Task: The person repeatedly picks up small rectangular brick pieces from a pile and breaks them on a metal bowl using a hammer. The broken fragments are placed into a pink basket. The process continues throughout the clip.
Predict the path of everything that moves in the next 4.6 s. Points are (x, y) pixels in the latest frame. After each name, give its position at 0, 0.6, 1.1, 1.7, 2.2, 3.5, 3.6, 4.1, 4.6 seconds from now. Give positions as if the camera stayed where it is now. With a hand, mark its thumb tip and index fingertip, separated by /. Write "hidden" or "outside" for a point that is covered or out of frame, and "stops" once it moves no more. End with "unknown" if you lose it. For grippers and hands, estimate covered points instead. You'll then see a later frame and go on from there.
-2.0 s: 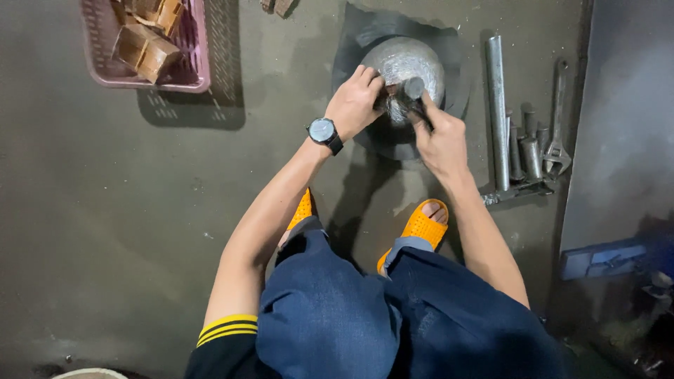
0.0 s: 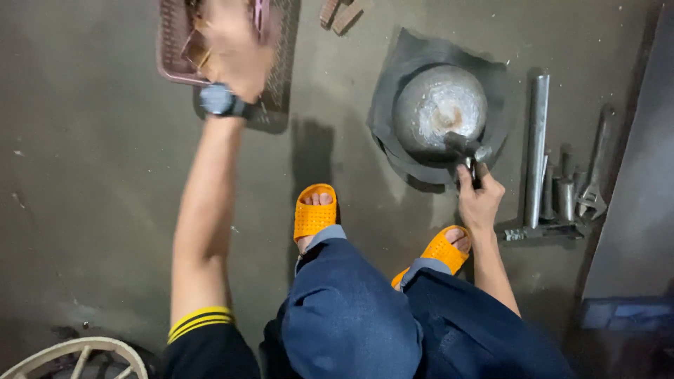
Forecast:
dark metal hammer: (468, 154) (470, 152) (484, 142) (458, 135) (466, 134) (477, 137) (463, 138) (471, 153) (472, 156)
small brown brick piece: (329, 11) (357, 71) (436, 122) (433, 118) (441, 118) (434, 120) (434, 121) hidden hidden
small brown brick piece: (348, 18) (348, 18) (348, 18) (348, 18) (348, 18) (348, 18) (348, 18) (348, 18) (362, 25)
left hand: (290, 15)/outside (351, 80)/(347, 73) (428, 121)/(425, 116) (421, 123)/(424, 110) (433, 129)/(425, 125) (419, 122)/(422, 114) (421, 123)/(420, 118) unknown
right hand: (462, 168)/(468, 183) (464, 167)/(462, 175) (476, 160)/(484, 151) (458, 151)/(467, 126) (463, 152)/(472, 131) (469, 153)/(473, 145) (460, 153)/(471, 134) (465, 168)/(467, 175) (464, 170)/(465, 179)

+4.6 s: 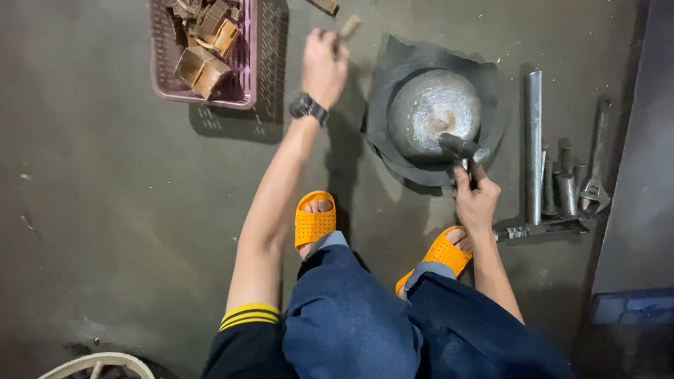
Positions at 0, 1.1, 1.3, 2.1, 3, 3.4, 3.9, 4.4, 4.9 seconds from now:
dark metal hammer: (465, 155) (457, 134) (449, 133) (489, 147) (469, 148) (467, 154) (467, 158) (479, 161) (471, 144)
small brown brick piece: (347, 32) (427, 124) (424, 123) (434, 126) (394, 107) hidden hidden hidden hidden
small brown brick piece: (324, 5) (324, 5) (324, 5) (324, 5) (324, 5) (324, 5) (379, 63) (435, 121) (431, 125)
left hand: (341, 47)/(337, 45) (414, 128)/(415, 123) (413, 126)/(412, 122) (421, 128)/(421, 126) (386, 111)/(379, 107) (248, 16)/outside (329, 40)/(329, 28) (421, 130)/(420, 118) (417, 129)/(416, 120)
right hand: (459, 169)/(460, 179) (454, 153)/(461, 137) (451, 151)/(458, 132) (481, 164)/(478, 156) (463, 165)/(467, 175) (462, 169)/(462, 172) (459, 172)/(455, 180) (481, 174)/(470, 188) (465, 165)/(474, 151)

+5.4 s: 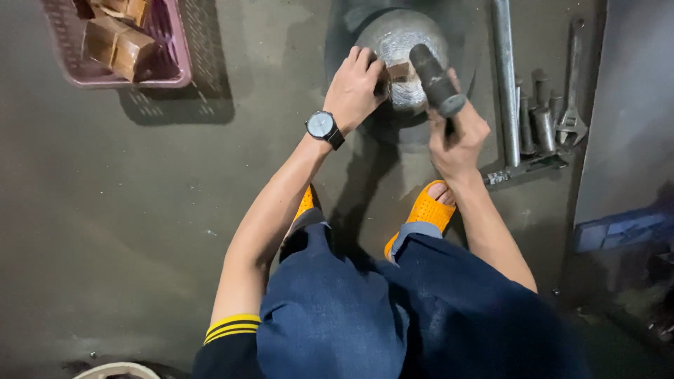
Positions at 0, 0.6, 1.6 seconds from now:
dark metal hammer: (438, 86) (429, 77) (413, 86)
left hand: (377, 81)/(376, 74) (395, 96)/(382, 83) (382, 80)/(383, 67)

